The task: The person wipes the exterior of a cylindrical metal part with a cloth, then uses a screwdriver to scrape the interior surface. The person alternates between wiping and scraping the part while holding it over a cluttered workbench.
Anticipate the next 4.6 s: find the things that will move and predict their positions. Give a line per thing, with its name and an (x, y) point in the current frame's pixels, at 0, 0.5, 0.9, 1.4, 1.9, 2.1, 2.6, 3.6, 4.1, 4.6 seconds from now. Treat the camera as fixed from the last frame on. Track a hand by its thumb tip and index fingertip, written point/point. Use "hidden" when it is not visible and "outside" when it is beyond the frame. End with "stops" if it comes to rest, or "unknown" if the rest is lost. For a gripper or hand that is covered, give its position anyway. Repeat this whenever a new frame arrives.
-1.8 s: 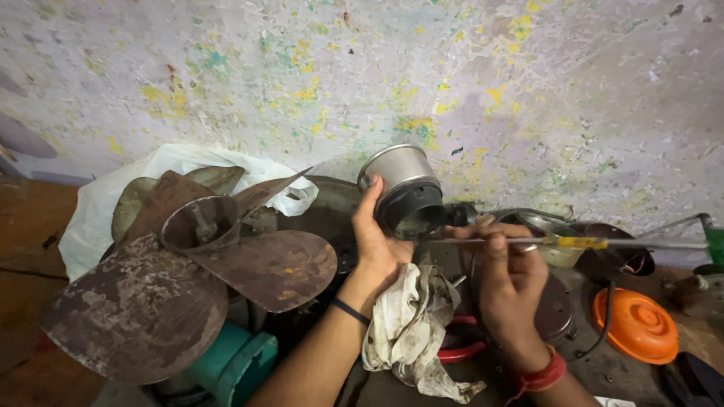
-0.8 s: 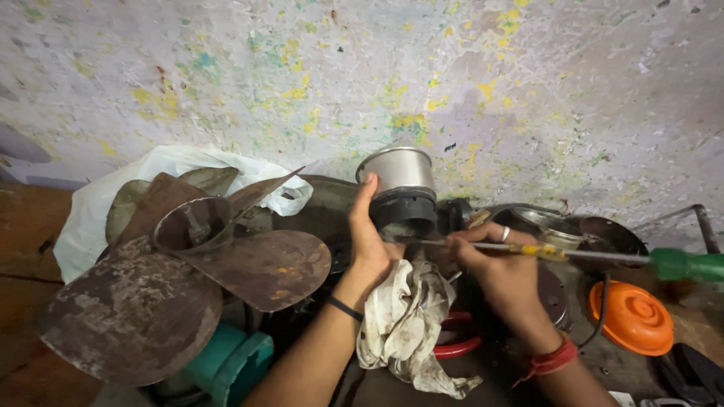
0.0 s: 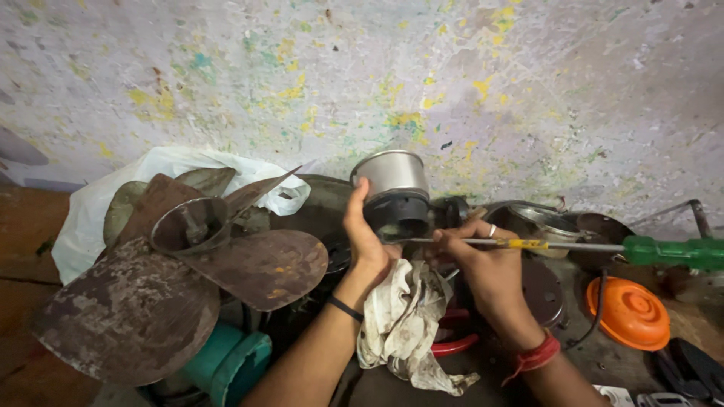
long green-handled screwdriver: (547, 245) (550, 244) (548, 248) (554, 271) (561, 259) (547, 266) (553, 262) (539, 272) (562, 262) (569, 268)
left hand: (360, 180)/(393, 180) (351, 182)/(378, 178) (351, 179)/(382, 177) (351, 178)/(381, 177) (354, 182)/(384, 179) (354, 179)/(385, 176) (354, 183)/(388, 182) (352, 177)/(386, 176) (354, 178)/(394, 180) (369, 184)/(389, 184)
right hand: (449, 236)/(449, 241) (447, 236)/(447, 240) (440, 235)/(445, 242) (445, 258)/(449, 255) (449, 255)/(452, 253) (443, 252)/(451, 251) (444, 253)/(452, 254) (441, 251)/(447, 251) (445, 252)/(451, 253) (454, 258)/(460, 259)

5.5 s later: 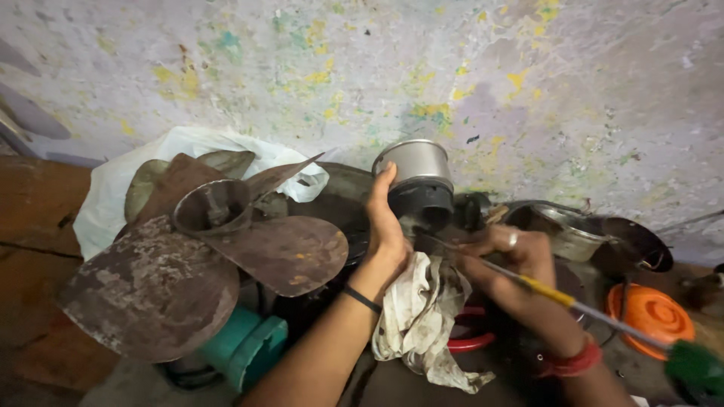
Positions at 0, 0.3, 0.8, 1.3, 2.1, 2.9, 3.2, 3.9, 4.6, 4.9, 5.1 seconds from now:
long green-handled screwdriver: (572, 303) (570, 311) (581, 268) (568, 278) (586, 276) (587, 275) (574, 285) (568, 298) (579, 290) (580, 283) (566, 283)
left hand: (382, 166)/(399, 160) (379, 168)/(400, 166) (385, 165)/(405, 166) (380, 168)/(407, 169) (371, 169)/(419, 174) (372, 172)/(427, 181) (373, 168)/(437, 184) (375, 171)/(441, 184) (378, 171)/(448, 186) (378, 172)/(445, 185) (375, 168)/(444, 181)
right hand: (459, 259)/(459, 256) (458, 261)/(464, 261) (464, 249)/(474, 250) (464, 246)/(472, 248) (459, 249)/(467, 252) (457, 251)/(466, 250) (455, 250)/(462, 250) (456, 252)/(466, 255) (455, 248)/(460, 253) (461, 245)/(465, 249) (460, 246)/(467, 248)

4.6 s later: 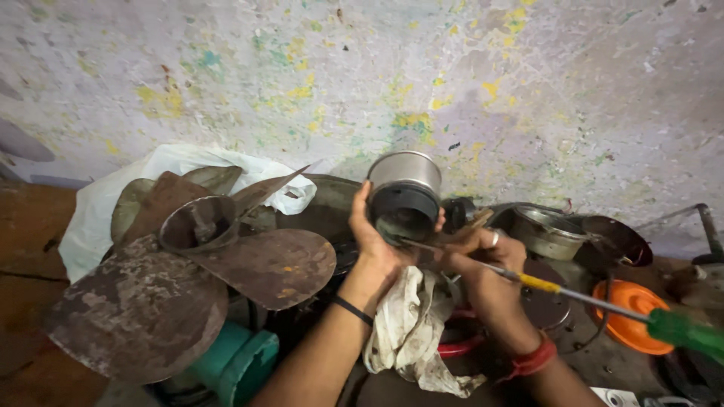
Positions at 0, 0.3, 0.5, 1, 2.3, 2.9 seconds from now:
left hand: (362, 180)/(432, 192) (363, 181)/(429, 191) (359, 176)/(427, 187) (359, 179)/(425, 187) (366, 173)/(431, 188) (372, 175)/(416, 185)
right hand: (440, 253)/(445, 257) (446, 250)/(450, 254) (445, 251)/(451, 252) (439, 253)/(447, 256) (445, 259)/(451, 259) (459, 253)/(459, 257)

